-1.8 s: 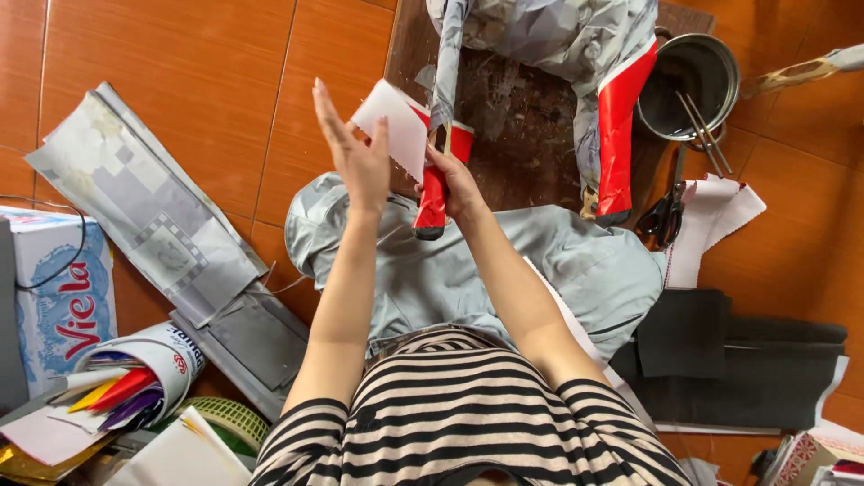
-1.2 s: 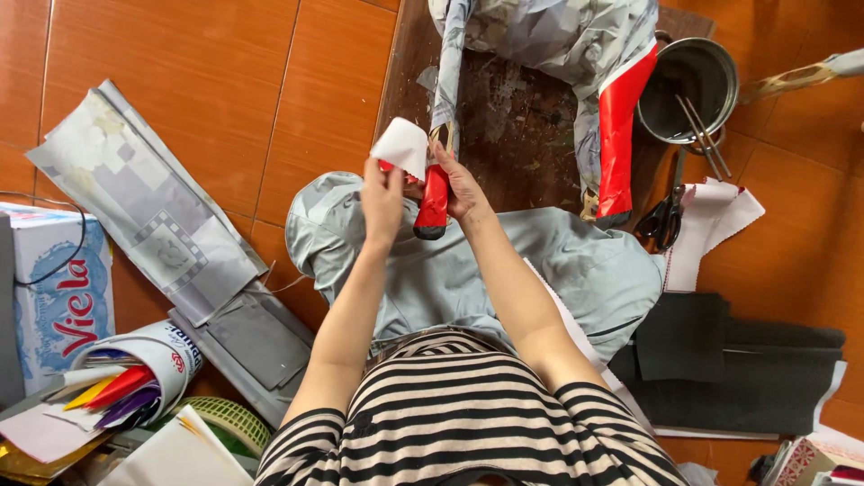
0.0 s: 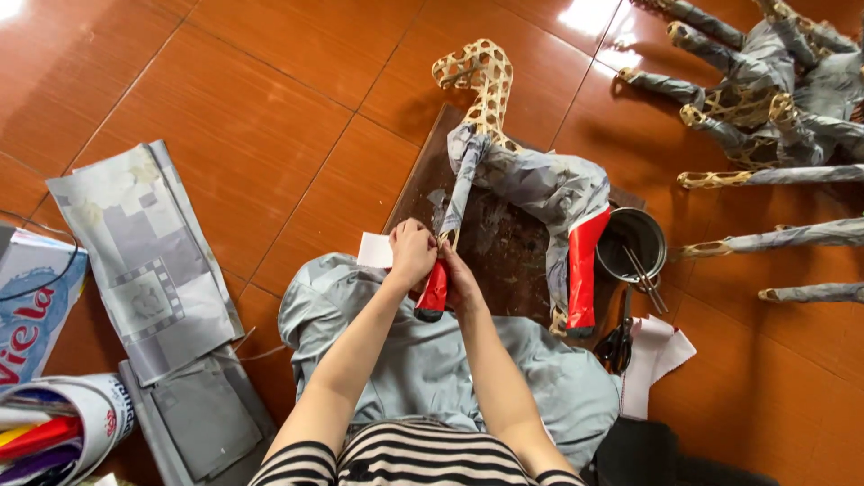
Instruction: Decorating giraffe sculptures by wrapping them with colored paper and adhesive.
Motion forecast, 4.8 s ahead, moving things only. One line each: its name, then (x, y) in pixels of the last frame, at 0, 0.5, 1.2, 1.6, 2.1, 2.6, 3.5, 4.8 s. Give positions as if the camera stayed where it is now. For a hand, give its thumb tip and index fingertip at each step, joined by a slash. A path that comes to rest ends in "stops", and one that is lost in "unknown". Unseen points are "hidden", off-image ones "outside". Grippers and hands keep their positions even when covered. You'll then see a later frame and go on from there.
paper-covered bamboo giraffe sculpture: (527, 182) (525, 183) (521, 186) (526, 188) (525, 204) (515, 191) (524, 198) (512, 186)
red paper strip with white backing: (398, 257) (396, 259) (390, 262) (397, 267) (402, 234) (500, 255) (431, 249) (460, 236)
left hand: (434, 247)/(433, 246) (434, 249)/(432, 247) (430, 251)/(428, 249) (433, 254)/(434, 248) (407, 223)/(397, 213) (450, 243)/(444, 210) (450, 283)/(425, 230) (441, 249)/(428, 229)
right hand: (448, 241)/(428, 242) (445, 242)/(427, 239) (440, 246)/(426, 246) (443, 246)/(428, 249) (444, 253)/(440, 246) (454, 255)/(447, 260) (445, 228)/(426, 234) (454, 243)/(444, 249)

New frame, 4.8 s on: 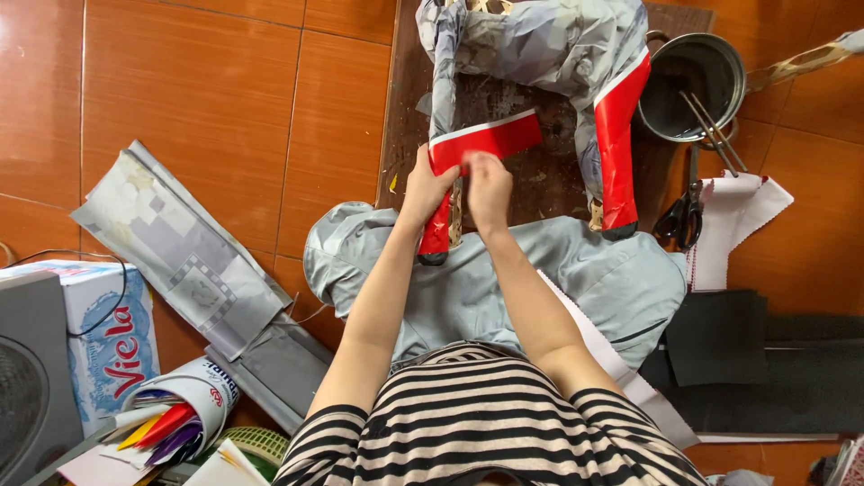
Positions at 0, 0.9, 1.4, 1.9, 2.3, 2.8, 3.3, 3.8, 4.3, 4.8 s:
paper-covered bamboo giraffe sculpture: (524, 51) (526, 55) (525, 44) (530, 42) (529, 33) (502, 26) (493, 30) (494, 45) (536, 59) (527, 60)
red paper strip with white backing: (475, 142) (441, 78) (464, 123) (429, 123) (431, 119) (420, 130) (411, 136) (417, 142) (449, 138) (441, 138)
wooden glue stick: (709, 134) (709, 134) (709, 134) (709, 134) (709, 134) (692, 87) (633, 115) (622, 127) (487, 126) (505, 100)
left hand: (455, 165)/(437, 145) (454, 101)/(426, 43) (458, 139)/(437, 118) (459, 158)/(427, 110) (421, 96)/(387, 62) (418, 94)/(416, 67) (408, 96)/(405, 67) (407, 95)/(407, 76) (431, 100)/(442, 82) (438, 131)/(434, 89)
right hand: (470, 153)/(462, 163) (439, 137)/(456, 117) (471, 136)/(464, 149) (431, 106)/(427, 112) (456, 94)/(455, 84) (715, 102)/(714, 99) (645, 161)/(650, 147) (623, 162)/(610, 163) (521, 172)/(515, 149) (533, 148)/(529, 126)

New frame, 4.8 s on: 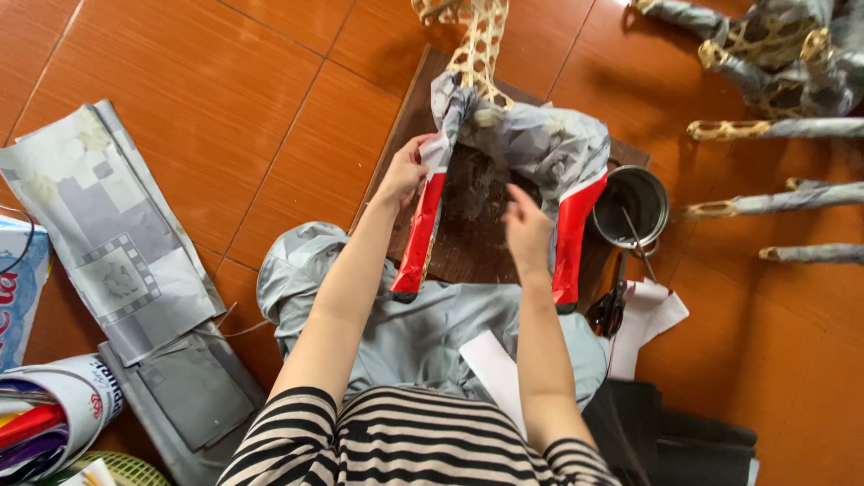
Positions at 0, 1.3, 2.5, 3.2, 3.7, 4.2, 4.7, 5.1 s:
paper-covered bamboo giraffe sculpture: (520, 138) (497, 123) (524, 128) (544, 137) (474, 106) (415, 143) (478, 174) (478, 174)
red paper strip with white backing: (433, 178) (431, 155) (434, 202) (467, 172) (513, 167) (431, 250) (505, 300) (505, 300)
wooden glue stick: (497, 162) (646, 290) stops
left hand: (432, 171)/(439, 137) (427, 140)/(421, 131) (444, 254)/(436, 220) (398, 242)/(401, 231) (359, 240)/(387, 214) (415, 264)/(401, 227) outside outside
right hand: (515, 205)/(515, 187) (437, 151)/(438, 148) (438, 133)/(437, 143) (453, 218)/(446, 205) (536, 294)/(533, 264) (586, 419)/(588, 421) (591, 441)/(591, 450) (631, 411)/(640, 413)

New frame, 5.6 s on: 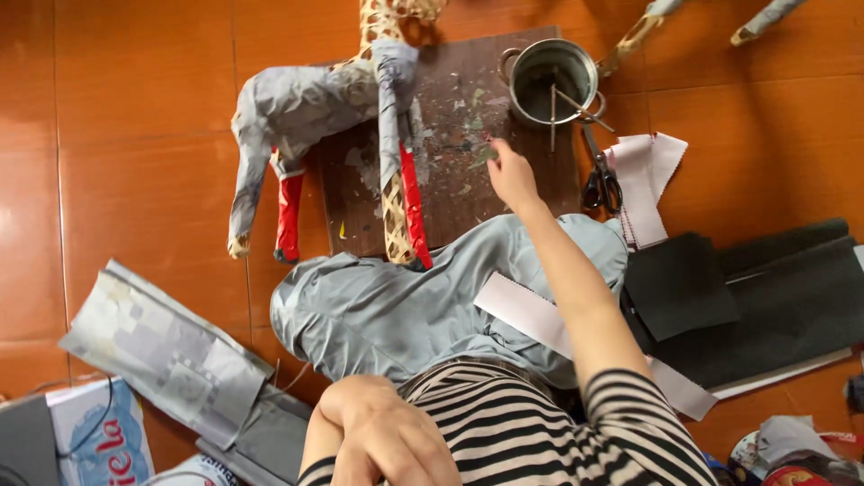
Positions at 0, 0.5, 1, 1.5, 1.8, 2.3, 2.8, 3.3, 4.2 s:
black paper square: (679, 286) (679, 286) (679, 286) (679, 286) (679, 286) (679, 286) (679, 286) (677, 307) (680, 314)
left hand: outside (361, 463)/(383, 476) (446, 293)/(458, 276) (440, 276)/(448, 267) (441, 278)/(448, 268) (447, 282)/(453, 271) (446, 285)/(451, 273) (447, 286)/(453, 274) (438, 301)/(444, 290)
right hand: (491, 159)/(499, 141) (505, 164)/(510, 159) (642, 308)/(661, 316) (641, 318)/(664, 304) (653, 311)/(663, 310) (648, 316)/(661, 312) (660, 319)/(670, 318) (707, 326)/(719, 324) (743, 326)/(746, 322)

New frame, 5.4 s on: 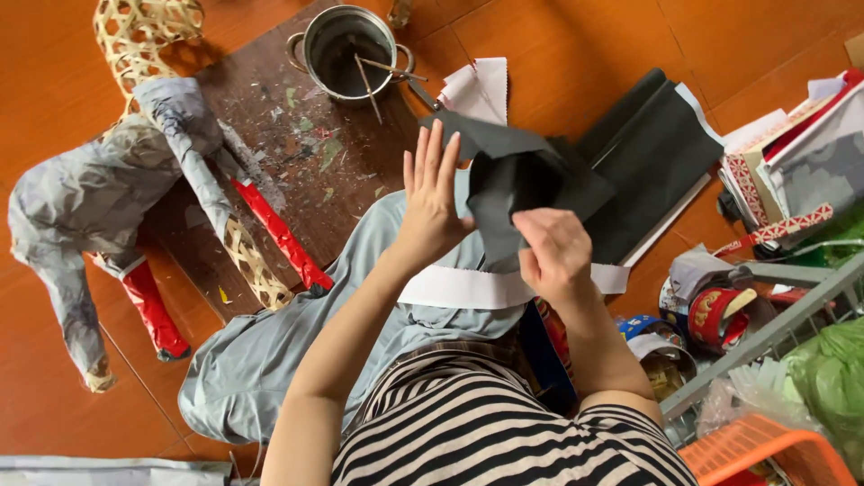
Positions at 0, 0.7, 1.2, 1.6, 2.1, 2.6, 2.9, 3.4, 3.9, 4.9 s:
paper-covered bamboo giraffe sculpture: (119, 175) (119, 175) (119, 175) (119, 175) (119, 175) (119, 175) (119, 175) (119, 175) (119, 175) (206, 180)
black paper square: (516, 203) (444, 180) (574, 159) (437, 190) (367, 237) (332, 234) (337, 249) (307, 226) (305, 222) (336, 216)
black paper square: (547, 165) (609, 203) (559, 151) stops
left hand: (473, 217)/(453, 136) (406, 176)/(406, 171) (409, 217)/(416, 206) (396, 251)/(385, 231) (362, 260)/(354, 251) (323, 260)/(345, 249) (317, 251)/(339, 241) (338, 241)/(332, 235) (329, 230)/(327, 224) (319, 196)/(304, 186)
right hand: (536, 234)/(522, 213) (546, 174)/(558, 147) (606, 171)/(606, 167) (475, 185)/(471, 174) (404, 215)/(393, 209) (384, 229)/(374, 198) (377, 262)/(340, 241) (331, 210)/(339, 208) (321, 209)/(331, 201) (322, 196)/(338, 187)

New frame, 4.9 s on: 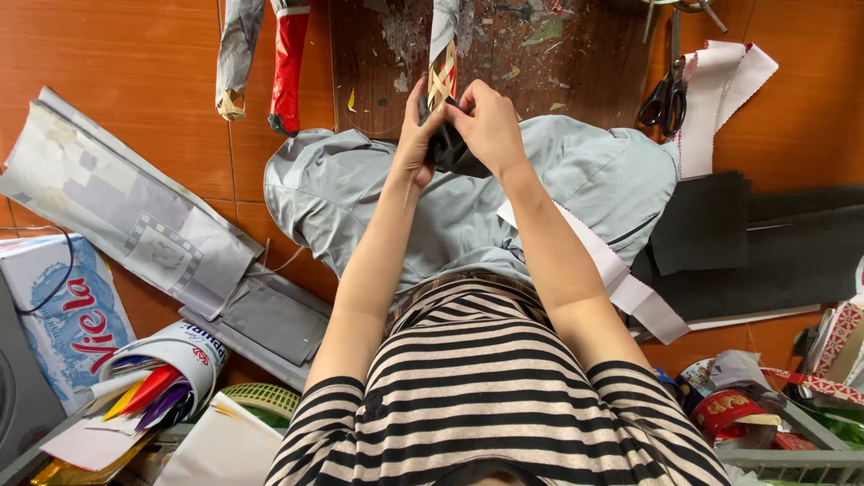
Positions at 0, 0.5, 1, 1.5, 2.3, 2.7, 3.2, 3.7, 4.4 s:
paper-covered bamboo giraffe sculpture: (354, 20) (343, 24) (350, 20) (353, 20) (328, 27) outside outside outside outside
red paper strip with white backing: hidden hidden hidden hidden (458, 49) (470, 66) (472, 68) (471, 62) (486, 40)
black paper square: (452, 142) (472, 132) (466, 126) (451, 144) (442, 120) (440, 141) (439, 141) (438, 153) (451, 141)
red paper strip with white backing: (605, 267) (605, 267) (605, 267) (605, 267) (592, 248) (600, 261) (616, 221) (647, 145) (716, 69)
left hand: (443, 104)/(426, 74) (464, 113)/(454, 78) (463, 106)/(459, 88) (434, 104)/(464, 93) (458, 115)/(447, 79) (456, 134)/(447, 116) (456, 138)/(448, 109) (455, 145)/(449, 117) (469, 126)/(462, 111)
right hand: (446, 105)/(467, 107) (515, 147)/(508, 138) (471, 114)/(474, 95) (417, 81)/(467, 11) (537, 195)/(548, 192) (527, 216)/(536, 211) (565, 176)/(562, 165) (577, 77)/(580, 79) outside

